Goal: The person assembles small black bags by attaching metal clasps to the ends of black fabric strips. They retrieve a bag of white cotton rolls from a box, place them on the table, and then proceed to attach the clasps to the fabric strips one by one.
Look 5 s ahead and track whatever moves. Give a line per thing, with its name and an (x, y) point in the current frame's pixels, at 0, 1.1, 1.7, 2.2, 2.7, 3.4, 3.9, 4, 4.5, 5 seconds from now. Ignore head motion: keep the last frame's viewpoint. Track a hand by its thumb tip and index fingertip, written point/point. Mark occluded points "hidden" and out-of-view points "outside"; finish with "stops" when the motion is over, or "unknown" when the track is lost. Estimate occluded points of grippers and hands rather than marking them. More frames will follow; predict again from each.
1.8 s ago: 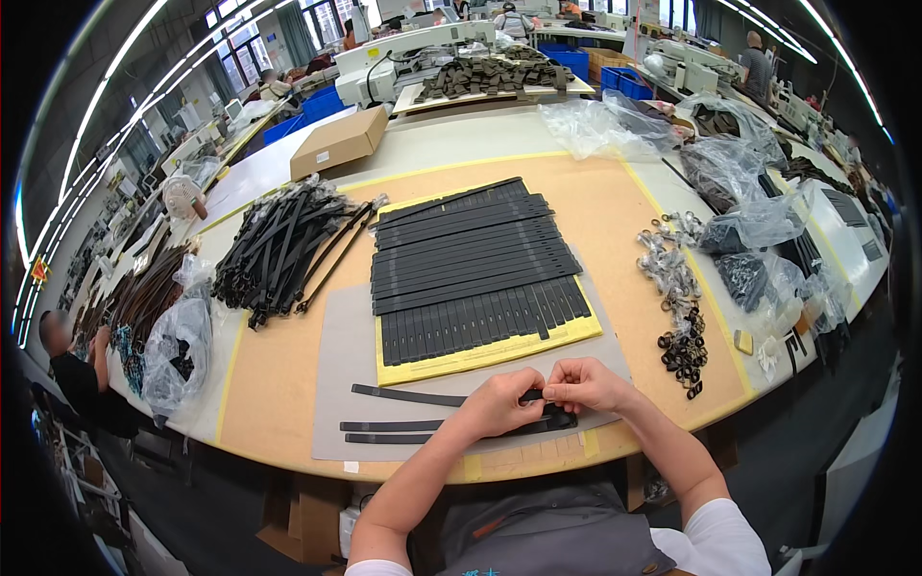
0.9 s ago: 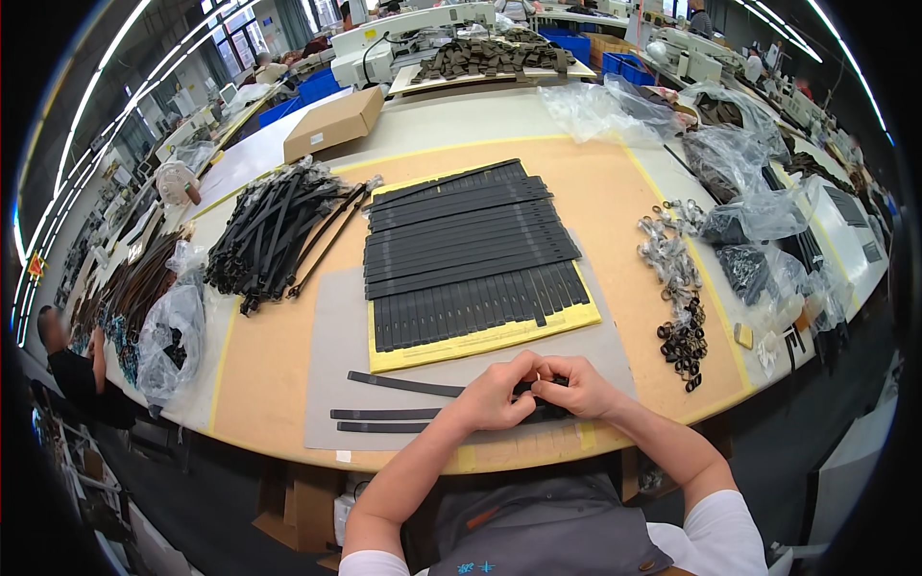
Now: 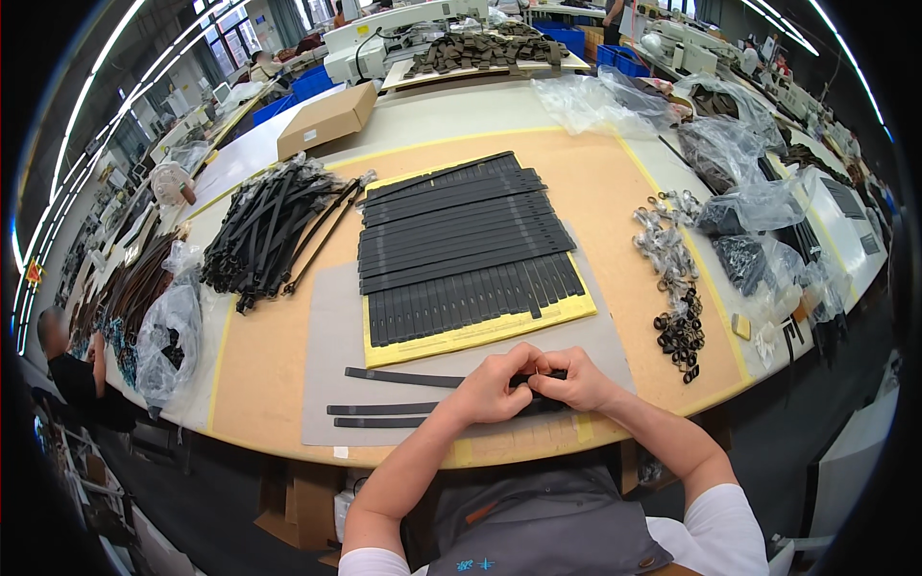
bunch of black straps with clasps: (442, 395) (449, 406) (454, 400) (459, 388) (457, 386) (459, 384) (465, 379) (460, 382) (256, 362) (250, 368)
left hand: (525, 387)/(540, 367) (526, 397)/(532, 383) (532, 398)/(533, 374) (528, 379)/(535, 346) (529, 378)/(536, 339) (528, 377)/(536, 336) (475, 377)/(487, 348) (451, 379)/(461, 357) (251, 369)/(250, 363) (254, 382)/(245, 381)
right hand: (532, 381)/(525, 379) (544, 418)/(549, 385) (556, 406)/(549, 382) (547, 355)/(552, 357) (550, 355)/(552, 354) (556, 355)/(560, 353) (562, 349)/(566, 347) (559, 351)/(559, 349) (554, 352)/(541, 351) (552, 357)/(541, 359)

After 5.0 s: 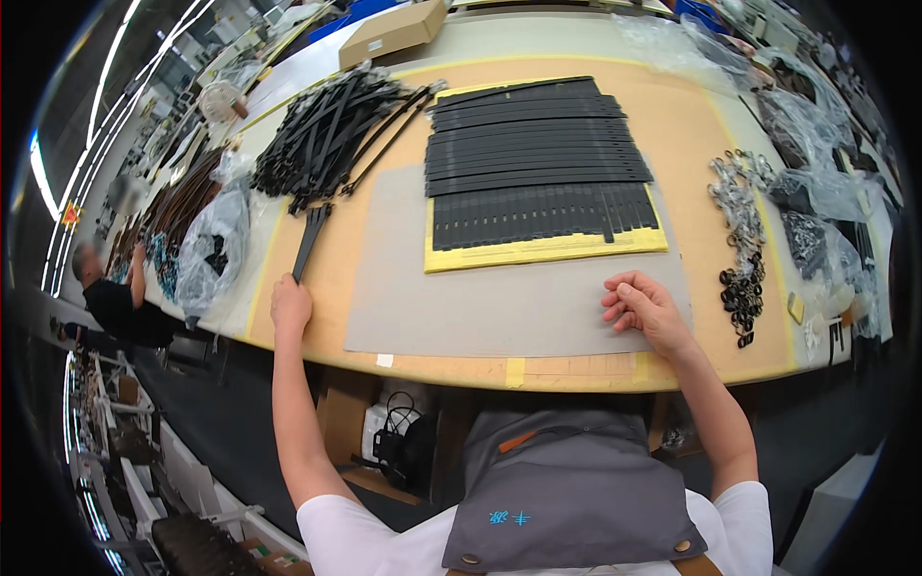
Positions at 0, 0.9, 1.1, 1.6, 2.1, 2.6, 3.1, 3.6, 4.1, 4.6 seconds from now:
black fabric strip: (513, 86) (513, 86) (508, 89) (507, 85) (516, 115) (502, 119) (535, 179) (551, 176) hidden hidden
left hand: (300, 284)/(291, 283) (439, 210)/(423, 189) (440, 208)/(426, 189) (436, 207)/(422, 191) (433, 203)/(409, 181) (433, 203)/(396, 176) (447, 199)/(426, 163) (482, 175)/(465, 149) unknown
right hand: (622, 286)/(608, 287) (600, 112)/(601, 116) (569, 84)/(566, 84) (554, 76)/(553, 73) (567, 112)/(563, 120) (575, 111)/(570, 120) (586, 162)/(584, 161) (641, 145)/(650, 156) (625, 148)/(642, 155) (634, 137)/(641, 155)

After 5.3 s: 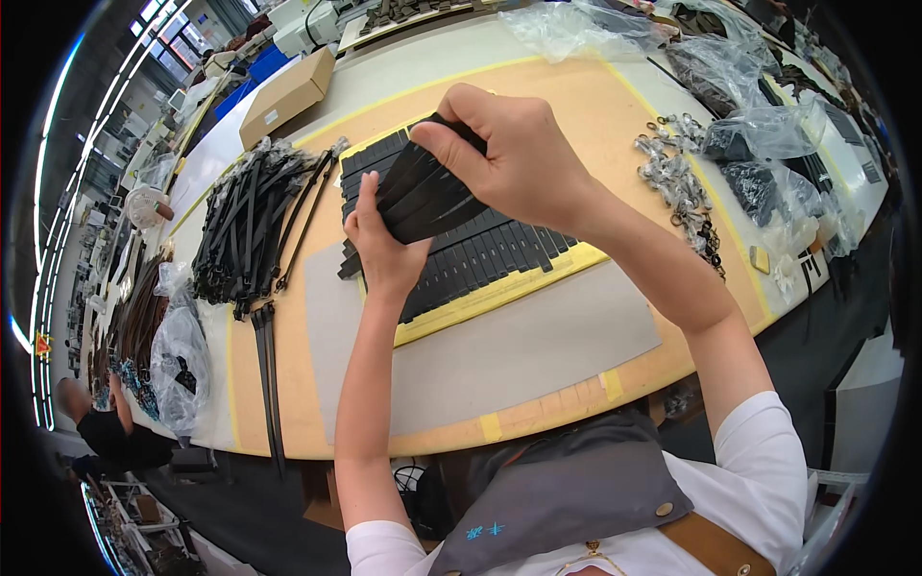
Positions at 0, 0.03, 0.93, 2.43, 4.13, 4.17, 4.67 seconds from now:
bunch of black fabric strips: (421, 194) (419, 200) (514, 349) (518, 345) (510, 335) (505, 334) (499, 326)
left hand: (420, 226)/(374, 176) (407, 224)/(367, 181) (488, 388)/(489, 340) (474, 330)/(475, 304) (531, 356)/(539, 336) (528, 352)/(535, 333) (549, 343)/(550, 323)
right hand: (431, 135)/(459, 136) (429, 140)/(458, 140) (613, 284)/(621, 286) (676, 171)/(682, 160) (657, 279)/(656, 272) (656, 283)/(654, 276) (651, 313)/(649, 308)

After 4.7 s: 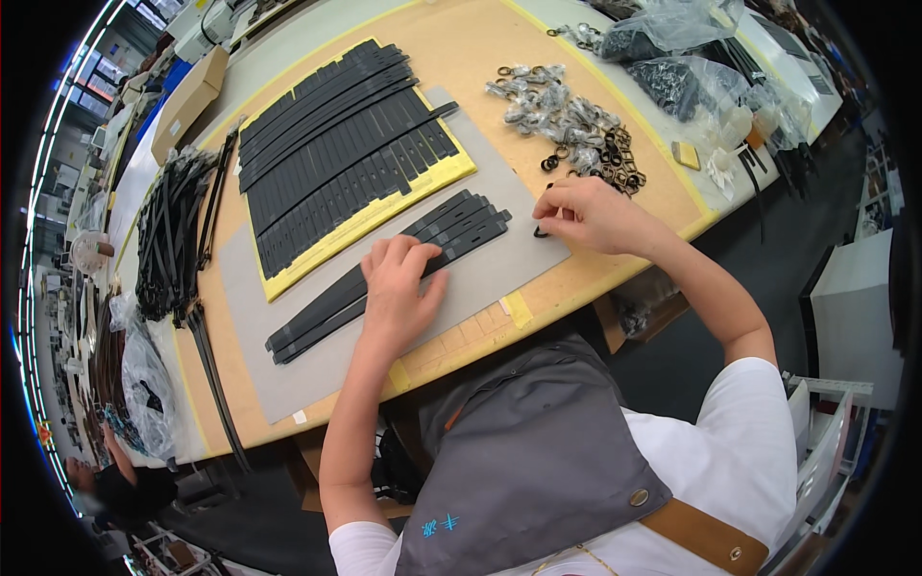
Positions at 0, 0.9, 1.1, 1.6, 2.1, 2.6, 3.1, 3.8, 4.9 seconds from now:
black fabric strip: (396, 288) (393, 312) (395, 314) (397, 313) (391, 314) (389, 317) (388, 319) (388, 318) (379, 314)
small black loop: (542, 230) (510, 240) (491, 261) (478, 261) (469, 262) (457, 275) stops
left hand: (440, 278)/(435, 256) (462, 276)/(461, 257) (473, 282)/(475, 261) (472, 279)/(466, 244) (479, 276)/(471, 249) (470, 280)/(462, 263) (469, 279)/(460, 262) (472, 279)/(463, 260) (462, 279)/(456, 263)
right hand: (550, 225)/(548, 220) (517, 233)/(507, 226) (500, 261)/(493, 242) (578, 143)/(569, 142) (570, 137)/(573, 136) (592, 159)/(593, 154) (568, 172)/(569, 162) (549, 112)/(550, 100) (599, 142)/(596, 134)

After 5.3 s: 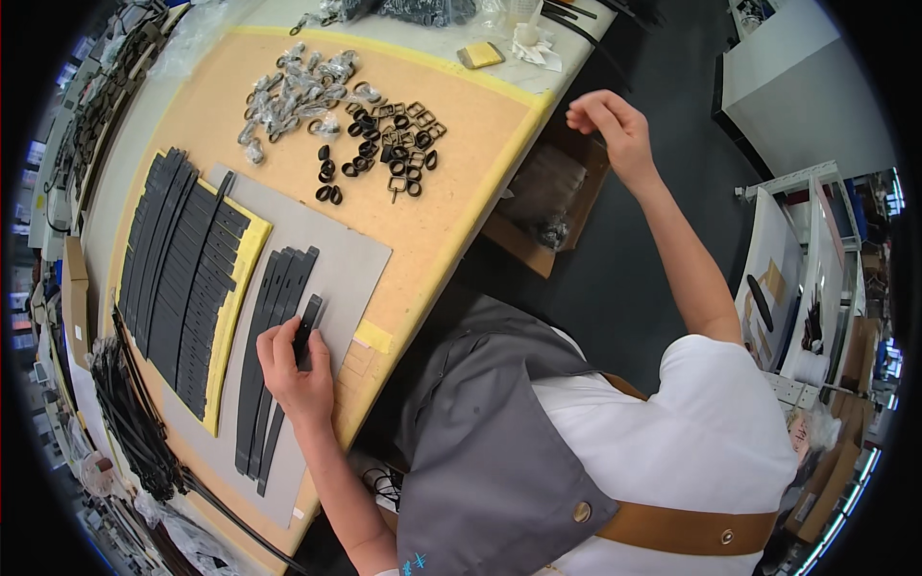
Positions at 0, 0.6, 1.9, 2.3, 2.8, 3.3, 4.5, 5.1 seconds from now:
left hand: (312, 337)/(297, 321) (319, 341)/(305, 327) (375, 341)/(366, 334) (388, 333)/(376, 335) (391, 330)/(381, 341) (391, 344)/(385, 347) (353, 452)/(334, 439) (348, 463)/(336, 449)
right hand: (589, 101)/(572, 108) (605, 207)/(598, 213) (547, 235)/(543, 237) (532, 241)/(530, 242) (516, 249)/(513, 247) (497, 253)/(489, 245) (470, 280)/(459, 275) (469, 283)/(453, 265)

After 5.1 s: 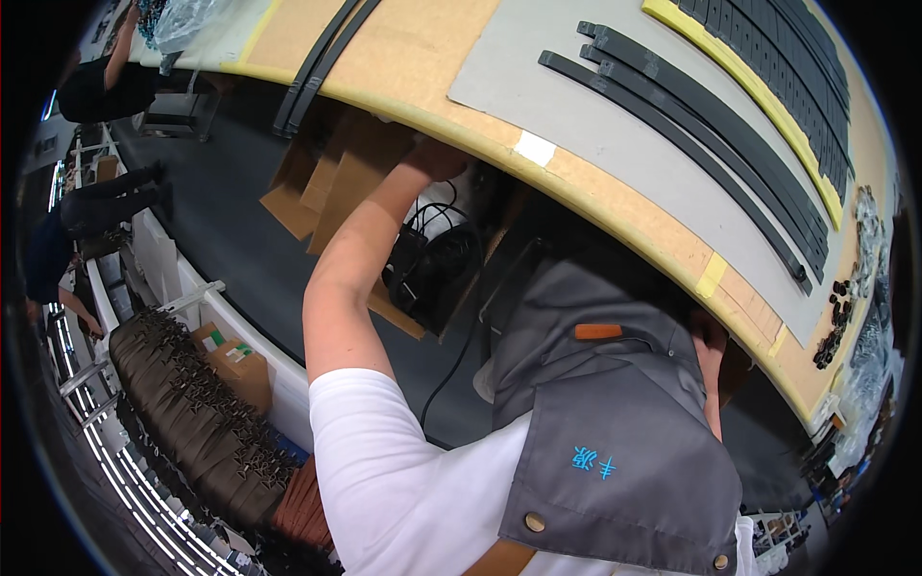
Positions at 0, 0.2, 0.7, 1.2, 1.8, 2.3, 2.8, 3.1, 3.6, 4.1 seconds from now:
plastic bag of white rolls: hidden hidden hidden hidden (418, 182) (432, 295) hidden (831, 424) (835, 475) (833, 446)
left hand: (463, 156)/(480, 137) (456, 149)/(471, 129) (447, 138)/(458, 115) (411, 155)/(424, 144) (349, 176)/(344, 183) (248, 267)/(236, 315) unknown
right hand: (692, 326)/(705, 308) (692, 324)/(701, 308) (692, 323)/(698, 309) (686, 316)/(688, 307) (686, 310)/(686, 303) (680, 324)/(677, 312) (681, 427)/(760, 365) (787, 435)/(810, 387) (828, 495)/(834, 482) (838, 449)/(844, 434)

